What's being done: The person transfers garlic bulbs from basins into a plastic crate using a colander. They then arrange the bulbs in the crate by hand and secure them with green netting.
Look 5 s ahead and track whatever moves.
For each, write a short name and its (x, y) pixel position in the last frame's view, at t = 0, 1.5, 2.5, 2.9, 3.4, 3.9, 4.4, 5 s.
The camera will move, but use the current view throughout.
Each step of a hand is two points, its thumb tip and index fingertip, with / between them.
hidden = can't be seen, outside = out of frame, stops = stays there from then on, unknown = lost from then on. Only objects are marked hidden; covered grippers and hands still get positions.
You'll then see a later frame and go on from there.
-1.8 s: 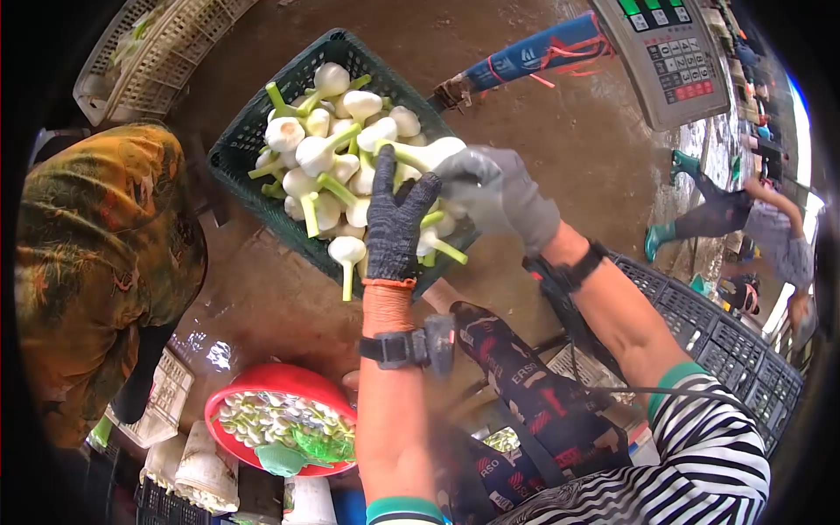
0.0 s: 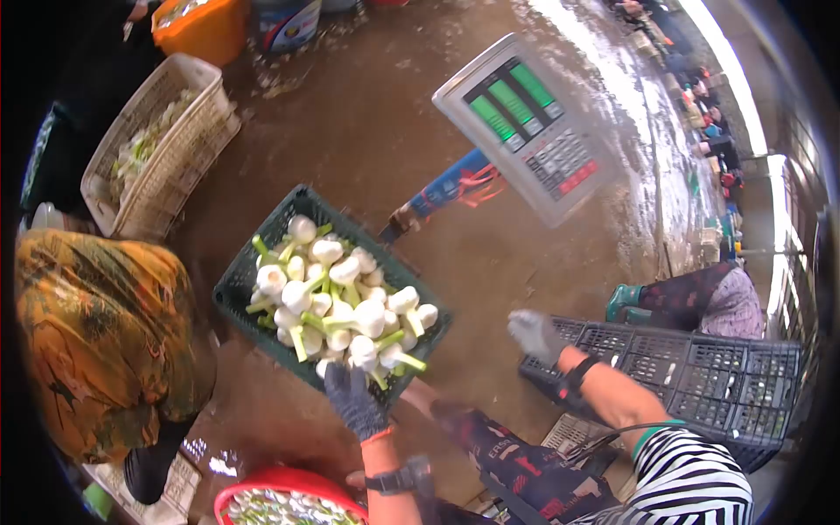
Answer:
large garlic bulb with thick stalk: (369, 316) (369, 316) (369, 316) (369, 316) (369, 316) (367, 314) (365, 311) (385, 296)
white garlic bulb with green stalk: (287, 316) (287, 316) (287, 316) (287, 316) (287, 316) (297, 319) (291, 331) (255, 310)
white garlic bulb with green stalk: (391, 354) (391, 354) (391, 354) (394, 349) (369, 346) stops
left hand: (358, 370)/(336, 361) (324, 371)/(309, 367) (359, 379)/(345, 361) (358, 371)/(354, 367) (297, 357)/(281, 348) (300, 318)/(286, 305) (290, 343)/(285, 315) (272, 321)/(254, 305)
right hand: (517, 323)/(511, 319) (416, 326)/(413, 324) (424, 341)/(418, 325) (388, 345)/(388, 336) (328, 276)/(318, 256) (298, 297)/(302, 278) (349, 289)/(348, 274) (371, 304)/(380, 282)

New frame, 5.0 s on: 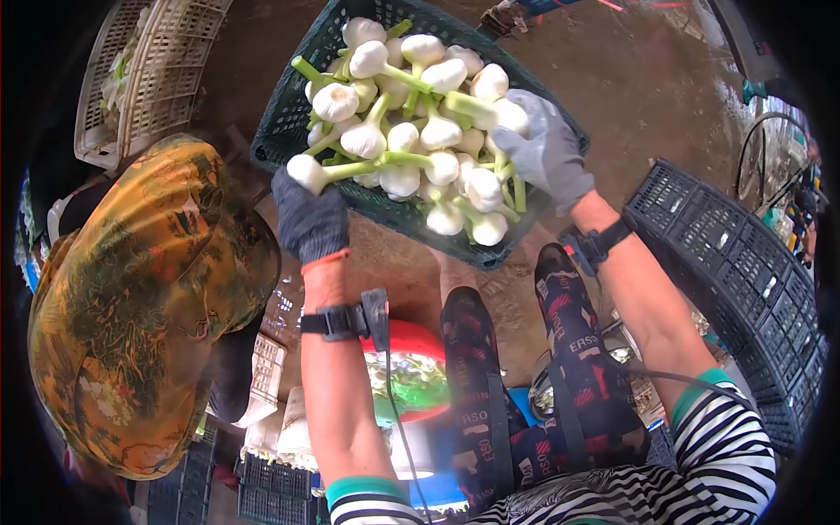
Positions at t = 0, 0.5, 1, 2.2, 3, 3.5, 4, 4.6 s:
large garlic bulb with thick stalk: (505, 118) (482, 141) (508, 145) stops
white garlic bulb with green stalk: (307, 172) (332, 147) hidden (392, 144) hidden hidden hidden hidden
white garlic bulb with green stalk: (482, 186) (482, 186) (482, 186) (482, 186) (499, 201) (587, 151) (430, 110) (410, 107)
left hand: (338, 181)/(304, 167) (339, 150)/(306, 137) (369, 115)/(333, 94) (452, 228)/(406, 195) (523, 172)/(516, 129) (531, 163)/(521, 118) (462, 203)/(446, 155) (455, 204)/(447, 168)
right hand: (496, 135)/(507, 101) (477, 154)/(491, 129) (570, 137)/(565, 127) (591, 304)/(584, 301) (517, 218)/(524, 189) (611, 151)/(604, 119) (445, 99)/(441, 85) (432, 102)/(433, 87)

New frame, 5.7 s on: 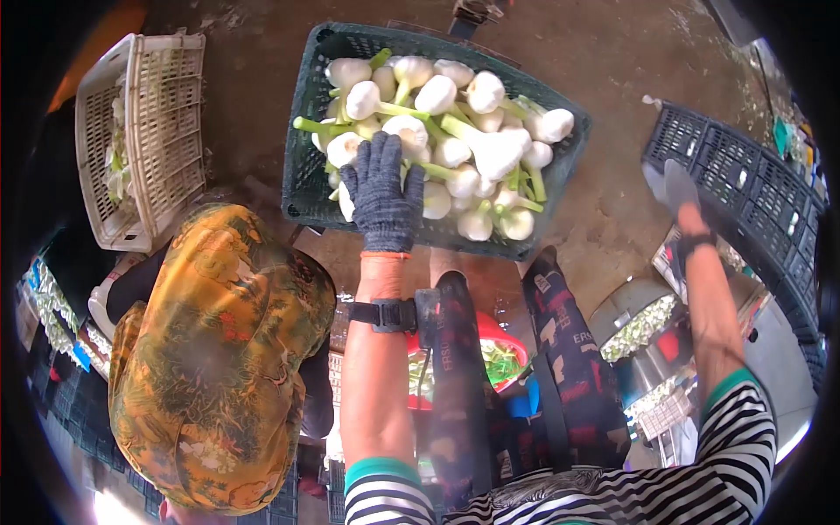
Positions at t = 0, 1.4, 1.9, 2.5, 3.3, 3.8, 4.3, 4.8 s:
green plastic crate of garlic: (433, 142) (433, 142) (434, 141) (533, 126) (624, 79) stops
left hand: (416, 170)/(393, 139) (291, 127)/(280, 119) (298, 97)/(299, 105) (403, 115)/(401, 102) (570, 11)/(560, 17) (532, 237)/(532, 225) (435, 397)/(432, 379) (480, 399)/(476, 383)
right hand: (657, 154)/(656, 144) (570, 168)/(576, 158) (551, 167)/(549, 171) (640, 142)/(633, 144) (676, 116)/(674, 118) (647, 262)/(647, 258) (644, 379)/(642, 376) (674, 396)/(671, 390)

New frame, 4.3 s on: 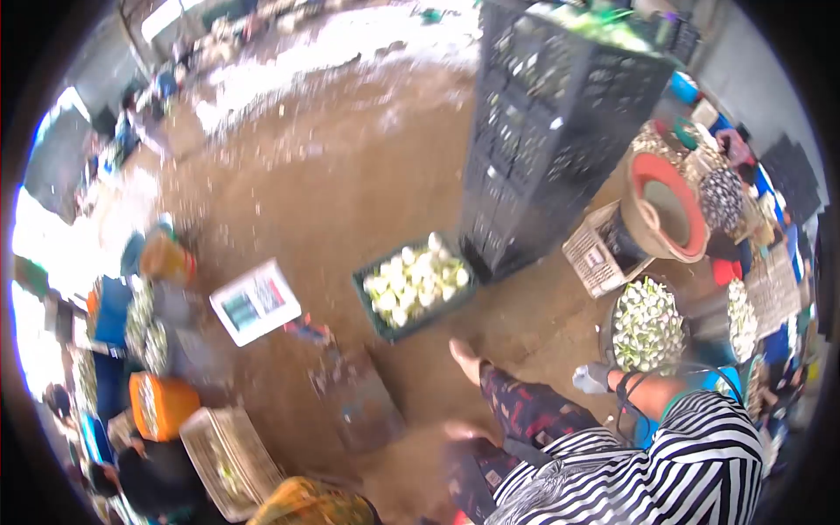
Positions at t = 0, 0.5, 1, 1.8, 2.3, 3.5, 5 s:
left hand: (440, 512)/(428, 503) (441, 493)/(432, 486) (467, 452)/(460, 444) (515, 502)/(506, 500) (506, 510)/(500, 511) (355, 308)/(353, 303) (354, 124)/(355, 126)
right hand: (580, 386)/(582, 385) (602, 363)/(600, 363) (619, 380)/(619, 382) (608, 332)/(607, 331) (590, 337)/(592, 341) (495, 168)/(493, 162) (446, 211)/(442, 219)

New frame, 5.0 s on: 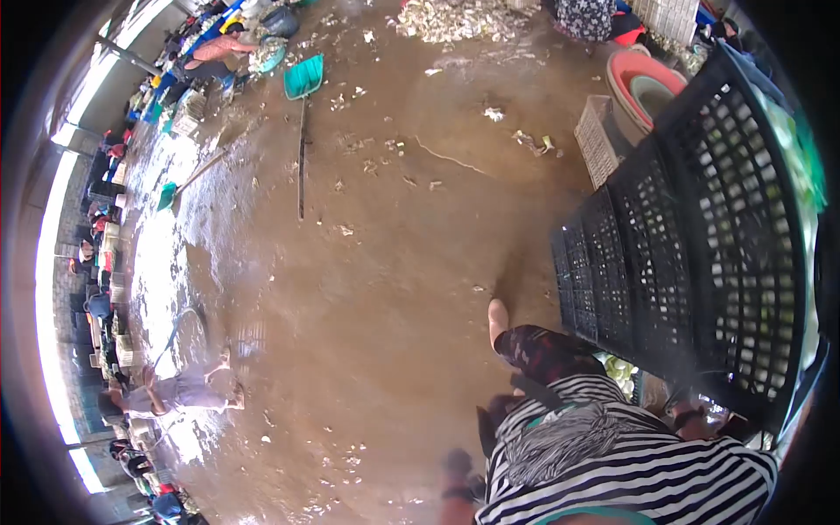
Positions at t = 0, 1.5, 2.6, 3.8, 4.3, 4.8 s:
left hand: (464, 458)/(461, 454) (458, 57)/(460, 63) (356, 98)/(360, 103) (320, 162)/(325, 167) (374, 164)/(365, 168) (345, 125)/(340, 129)
right hand: (663, 401)/(662, 404) (587, 169)/(585, 175) (520, 56)/(517, 58) (385, 51)/(383, 51) (404, 158)/(401, 161) (387, 83)/(381, 79)

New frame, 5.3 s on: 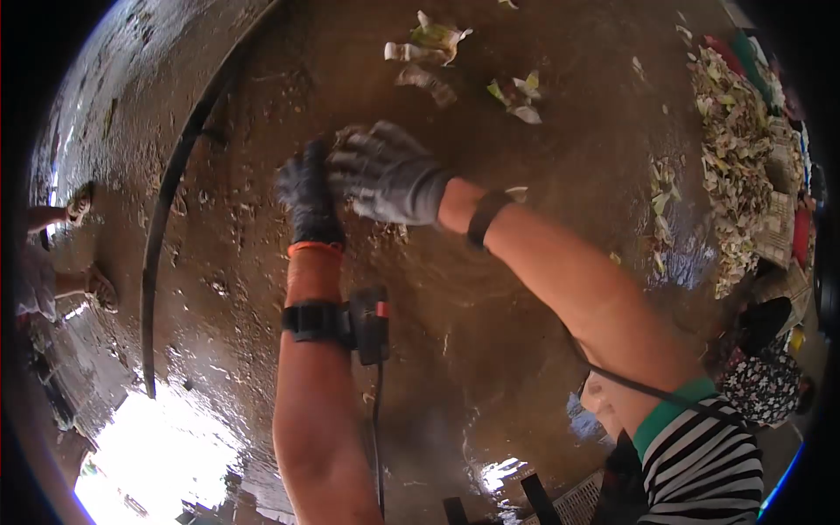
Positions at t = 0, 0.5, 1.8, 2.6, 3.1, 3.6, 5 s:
left hand: (325, 139)/(333, 131) (475, 218)/(424, 213) (521, 470)/(503, 466) (621, 440)/(610, 420) outside outside outside
right hand: (361, 205)/(340, 181) (633, 235)/(627, 225) (607, 393)/(591, 386) (607, 446)/(594, 439) outside unknown

